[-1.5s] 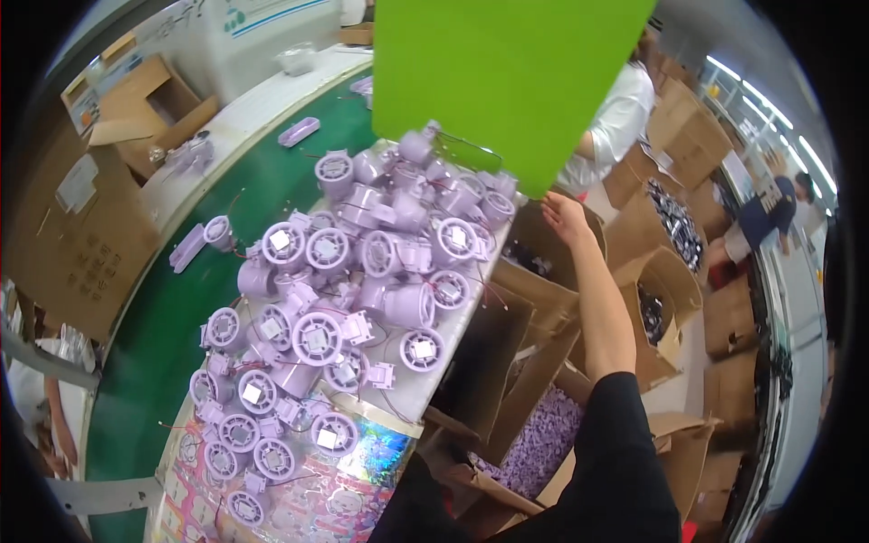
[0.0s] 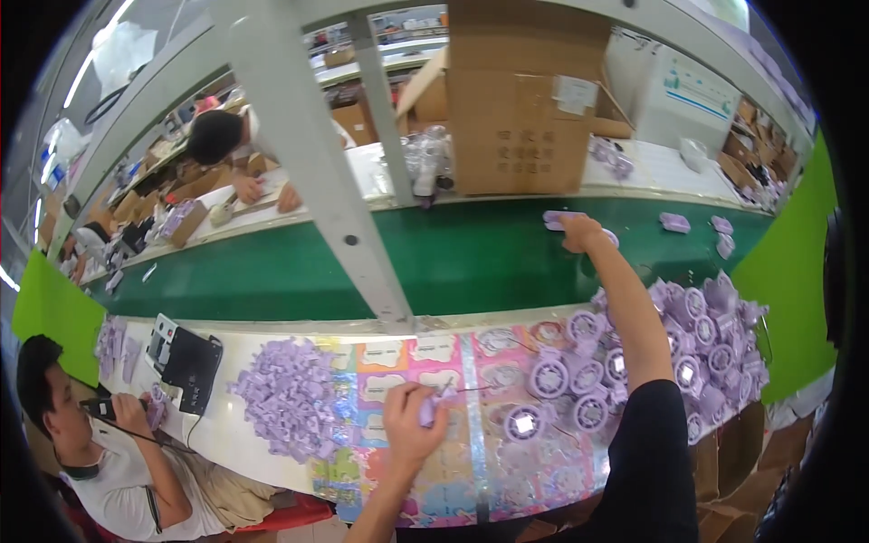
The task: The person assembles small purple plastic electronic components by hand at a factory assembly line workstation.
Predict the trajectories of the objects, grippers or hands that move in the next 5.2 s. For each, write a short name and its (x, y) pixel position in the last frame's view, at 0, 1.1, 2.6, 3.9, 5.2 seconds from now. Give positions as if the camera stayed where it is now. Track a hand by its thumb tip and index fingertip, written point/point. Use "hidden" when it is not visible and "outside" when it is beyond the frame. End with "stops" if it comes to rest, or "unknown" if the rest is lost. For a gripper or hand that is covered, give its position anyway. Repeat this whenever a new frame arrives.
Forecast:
purple round fan head: (432, 407) (458, 481) (441, 484) (334, 227) (299, 234)
purple fan handle shell: (562, 220) (416, 412) (390, 465) (317, 266) (290, 266)
purple round fan head: (610, 239) (610, 239) (610, 239) (610, 239) (398, 409)
left hand: (439, 402)/(430, 390) (455, 481)/(464, 452) (404, 480)/(414, 457) (328, 245)/(322, 257) (445, 412)/(460, 374)
right hand: (568, 242)/(558, 219) (437, 493)/(481, 451) (441, 493)/(430, 467) (320, 438)/(314, 405) (371, 372)/(384, 347)

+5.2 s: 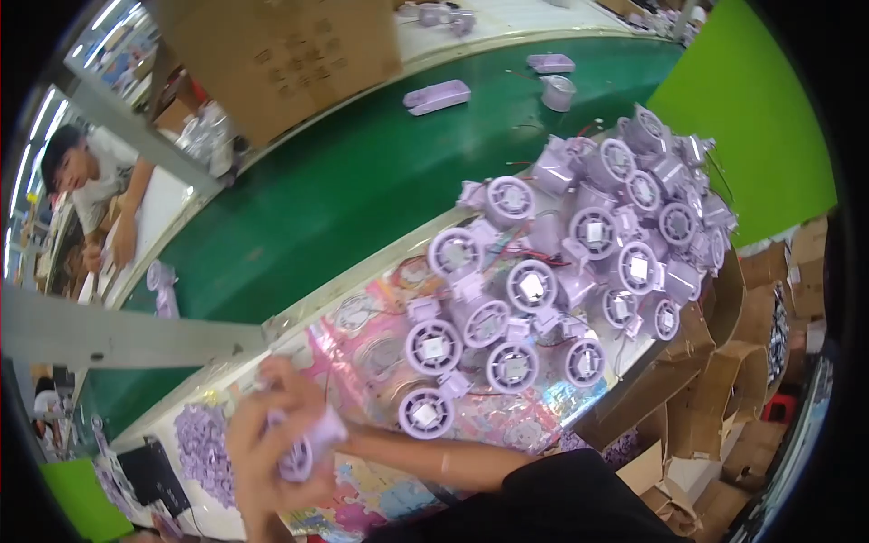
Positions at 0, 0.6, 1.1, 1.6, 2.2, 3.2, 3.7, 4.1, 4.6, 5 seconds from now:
purple round fan head: (296, 448) (303, 474) (310, 470) (317, 482) (311, 473) (289, 386) (279, 343) (316, 340) (344, 346) (385, 401)
purple fan handle shell: (437, 96) (437, 96) (437, 96) (437, 96) (437, 96) (351, 146) (350, 345) (290, 447) (324, 441) (328, 431)
small purple hinge clip: hidden (298, 442) (311, 444) (306, 456) (291, 445) (270, 377) (262, 340) (267, 345) (297, 377) (321, 454)
left hand: (329, 447)/(315, 404) (327, 468)/(293, 454) (324, 464)/(290, 451) (331, 472)/(291, 466) (285, 449)/(288, 450) (344, 171)/(338, 128) (335, 400)/(295, 348) (316, 467)/(258, 444) (320, 468)/(316, 444) (333, 466)/(306, 429)
right hand: (264, 405)/(263, 371) (309, 456)/(285, 436) (329, 464)/(302, 448) (315, 466)/(296, 447) (296, 454)/(280, 438) (260, 388)/(267, 366) (297, 360)/(281, 337) (276, 380)/(286, 328) (321, 398)/(308, 346) (361, 464)/(315, 429)

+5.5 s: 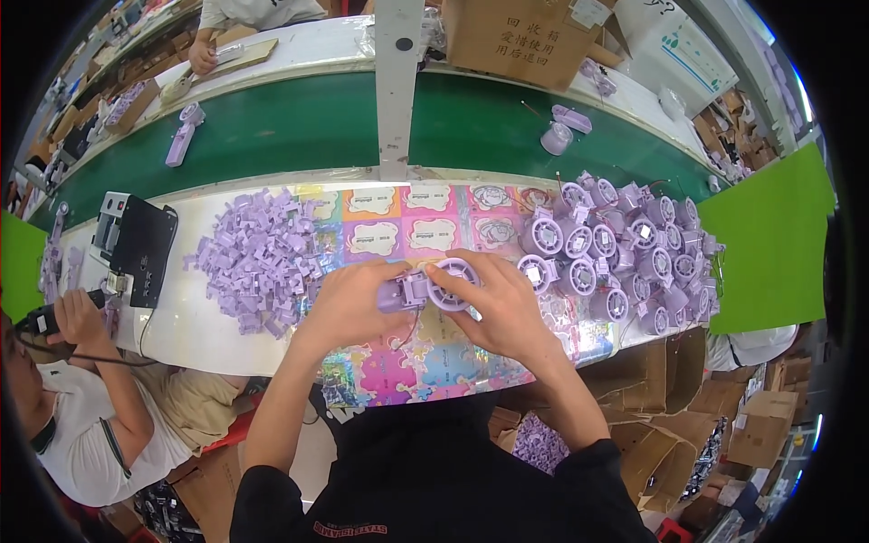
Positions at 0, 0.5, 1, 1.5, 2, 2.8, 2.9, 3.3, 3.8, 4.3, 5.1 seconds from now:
purple round fan head: (451, 284) (444, 272) (293, 151) (318, 107) (211, 121) stops
purple fan handle shell: (394, 295) (383, 284) (249, 196) (282, 164) (254, 160) (195, 154) stops
purple round fan head: (557, 138) (557, 138) (557, 138) (557, 138) (557, 138) (522, 138) (457, 158) (364, 252) (368, 265) (419, 215) (406, 253)
purple fan handle shell: (572, 118) (572, 118) (572, 118) (572, 118) (572, 118) (572, 118) (572, 118) (572, 118) (572, 118) (572, 118) (478, 92)
small purple hinge clip: (415, 289) (408, 280) (269, 178) hidden hidden hidden hidden hidden hidden hidden hidden
small purple hinge clip: hidden hidden hidden hidden hidden hidden (403, 200) (375, 242) (373, 254) hidden hidden
left hand: (408, 311)/(409, 272) (402, 291)/(403, 265) (266, 192)/(266, 176) (300, 127)/(293, 124) (376, 131)/(383, 124) (466, 214)/(453, 147) (395, 237)/(365, 171) (359, 276)/(338, 238) (366, 267)/(359, 256) (438, 178)/(439, 140) (461, 123)/(463, 108)
right hand: (452, 306)/(433, 269) (447, 295)/(420, 261) (336, 355)/(329, 334) (339, 273)/(328, 257) (350, 248)/(348, 221) (397, 217)/(407, 197) (404, 209)/(412, 193) (379, 251)/(374, 228) (375, 265)/(366, 244) (406, 218)/(399, 202) (381, 231)/(382, 229)

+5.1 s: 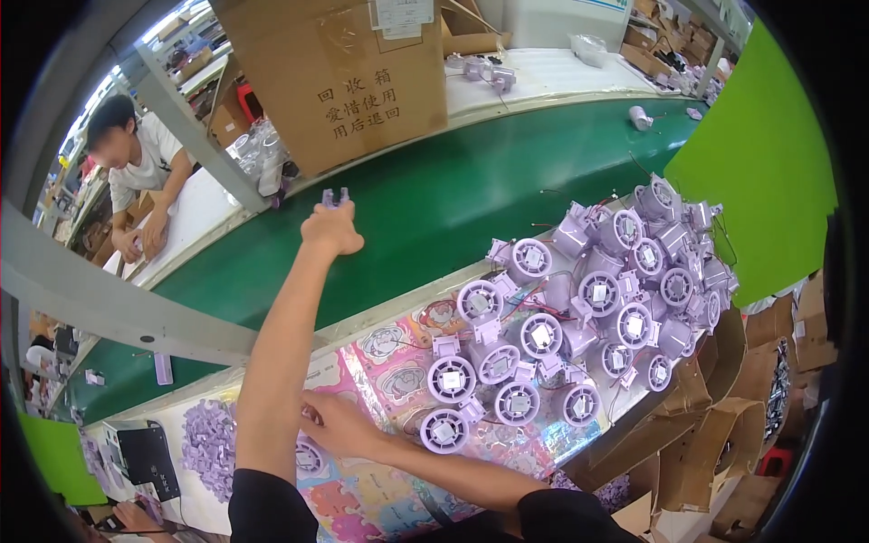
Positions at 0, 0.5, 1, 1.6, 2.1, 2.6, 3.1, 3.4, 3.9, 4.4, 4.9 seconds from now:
purple round fan head: (307, 455) (323, 467) (341, 480) (327, 511) (314, 508) (158, 414) (217, 266) (229, 246) (204, 264) stops
purple fan handle shell: (335, 204) (291, 448) (325, 509) (328, 508) (312, 504) (181, 463) (212, 306) (219, 296) (212, 304) stops
small purple hinge clip: hidden hidden (333, 447) (337, 502) (322, 496) (177, 435) (213, 290) (220, 270) hidden hidden hidden
left hand: (347, 237)/(345, 214) (305, 467)/(291, 436) (329, 524)/(314, 485) (343, 519)/(328, 481) (332, 505)/(320, 483) (183, 445)/(183, 433) (207, 310)/(206, 300) (218, 272)/(221, 272) (182, 324)/(182, 315) (223, 495)/(198, 487) (235, 487)/(220, 477)
right hand: (297, 418)/(300, 411) (299, 453)/(295, 417) (368, 484)/(342, 460) (364, 511)/(322, 495) (356, 501)/(308, 491) (278, 478)/(262, 448) (277, 478)/(267, 468) (275, 477)/(268, 463) (275, 482)/(267, 466) (287, 469)/(271, 453) (290, 446)/(272, 428)

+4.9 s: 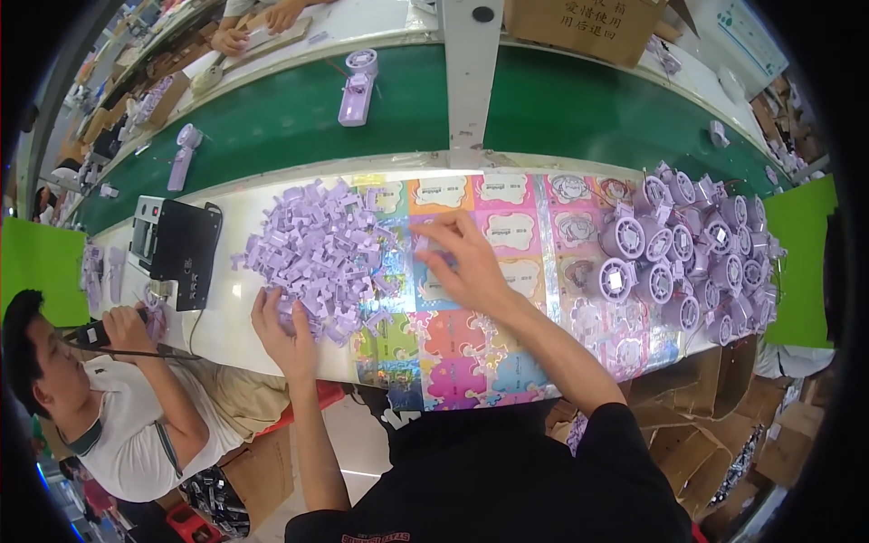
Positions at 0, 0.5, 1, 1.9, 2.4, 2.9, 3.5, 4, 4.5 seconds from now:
small purple hinge clip: (432, 244) (432, 242) (454, 281) (458, 309) (449, 312) stops
left hand: (296, 304)/(278, 288) (304, 308)/(281, 296) (315, 340)/(307, 335) (398, 342)/(394, 318) (444, 324)/(447, 292) stops
right hand: (421, 258)/(413, 230) (427, 251)/(433, 225) (443, 287)/(460, 256) (455, 326)/(454, 293) (465, 326)/(456, 298) stops

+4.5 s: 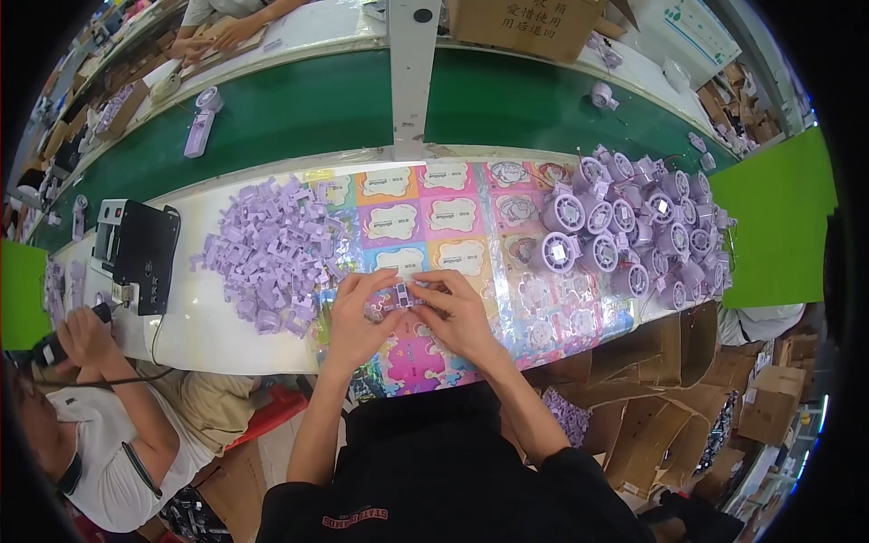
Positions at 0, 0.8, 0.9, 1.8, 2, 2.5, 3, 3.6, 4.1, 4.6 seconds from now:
left hand: (396, 312)/(392, 273) (396, 312)/(394, 275) (396, 312)/(393, 275) (396, 314)/(391, 282) (396, 313)/(391, 282) (396, 313)/(393, 282) (395, 313)/(393, 282) (396, 313)/(393, 282) (389, 307)/(393, 280) (466, 199)/(475, 176)
right hand: (418, 309)/(409, 286) (418, 309)/(406, 287) (417, 309)/(406, 287) (416, 310)/(409, 287) (416, 311)/(409, 287) (416, 312)/(408, 287) (416, 311)/(408, 288) (416, 311)/(407, 287) (412, 306)/(403, 273) (376, 243)/(368, 225)

